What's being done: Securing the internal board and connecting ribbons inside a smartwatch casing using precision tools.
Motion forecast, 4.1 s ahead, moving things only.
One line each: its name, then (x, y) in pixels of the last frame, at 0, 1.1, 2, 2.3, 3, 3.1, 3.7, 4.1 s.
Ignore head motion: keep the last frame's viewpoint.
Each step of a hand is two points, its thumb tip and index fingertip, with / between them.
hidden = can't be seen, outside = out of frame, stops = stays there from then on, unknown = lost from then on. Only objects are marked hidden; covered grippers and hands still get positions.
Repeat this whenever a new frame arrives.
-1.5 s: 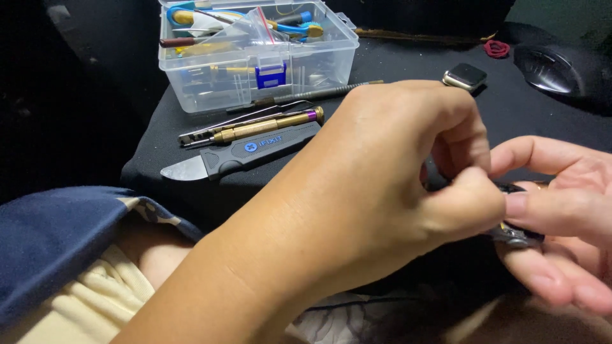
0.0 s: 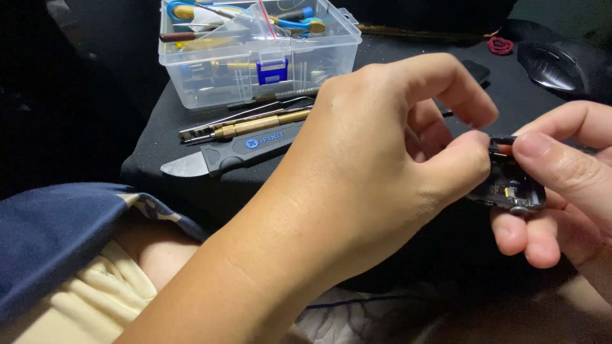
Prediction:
black smartwatch casing with ribbon cables: (505, 180) (495, 193) (503, 166) (507, 183) (511, 182) (513, 182) (524, 192) (539, 196)
left hand: (471, 148)/(483, 148) (452, 158)/(438, 159) (491, 156)/(463, 166) (481, 156)/(471, 162) (485, 147)/(473, 161) (490, 148)/(476, 162) (508, 153)/(478, 167) (529, 138)/(481, 155)
right hand: (523, 135)/(515, 149) (499, 171)/(492, 146) (513, 147)/(513, 123) (507, 145)/(514, 122) (503, 152)/(474, 161) (502, 154)/(479, 161) (508, 173)/(482, 177) (507, 163)/(495, 183)

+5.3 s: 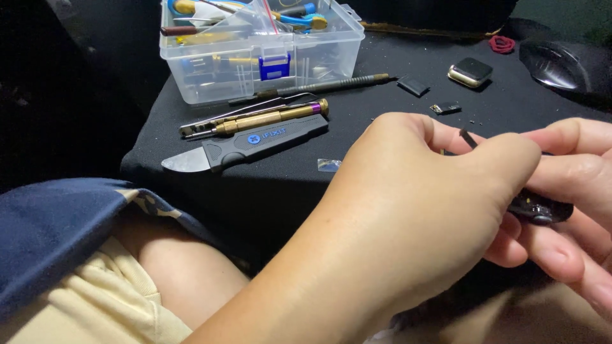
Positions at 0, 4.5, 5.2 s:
black smartwatch casing with ribbon cables: (537, 201) (582, 160) (562, 124)
left hand: (518, 152)/(487, 170) (551, 204)/(507, 203) (540, 171)/(499, 201)
right hand: (514, 157)/(516, 157) (527, 182)/(506, 154) (608, 114)/(520, 120)

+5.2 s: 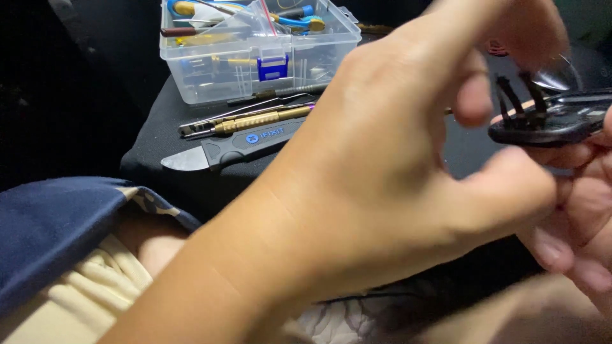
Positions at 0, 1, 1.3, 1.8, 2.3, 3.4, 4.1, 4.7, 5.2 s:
black smartwatch casing with ribbon cables: (553, 119) (529, 161) (524, 151) (503, 147) (491, 151) (518, 131) (477, 151) (471, 153) (471, 153)
gold precision screwdriver with purple band: (263, 118) (263, 118) (269, 119) (275, 119) (277, 120) hidden (339, 46) (324, 45) (323, 44)
left hand: (527, 161)/(486, 192) (498, 143)/(480, 122) (334, 70)/(348, 84) (263, 117)/(267, 123) (272, 119)/(259, 129) (286, 10)/(277, 50) (352, 56)/(318, 20) (336, 58)/(303, 11) (334, 50)/(305, 18)
right hand: (597, 109)/(513, 117) (548, 159)/(480, 186) (569, 128)/(488, 140) (526, 147)/(474, 131) (509, 155)/(464, 138) (559, 125)/(472, 143) (497, 140)/(459, 151) (493, 143)/(460, 149) (491, 146)/(458, 150)

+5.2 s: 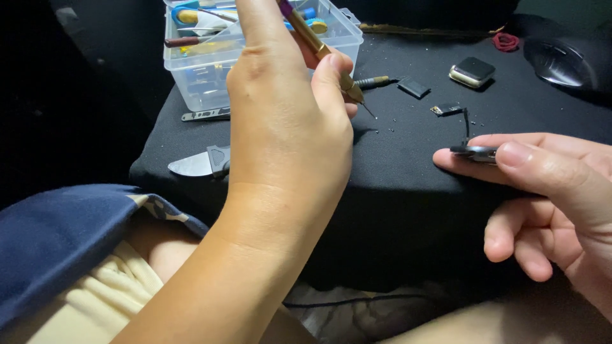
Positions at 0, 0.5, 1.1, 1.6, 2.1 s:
gold precision screwdriver with purple band: (323, 53) (335, 60) (338, 66) hidden hidden
left hand: (336, 54)/(306, 24) (350, 58)/(319, 30) (352, 63)/(324, 28) unknown
right hand: (500, 146)/(467, 149) (492, 159)/(469, 145) (492, 157)/(468, 147) (491, 148)/(466, 148) (488, 154)/(464, 144)

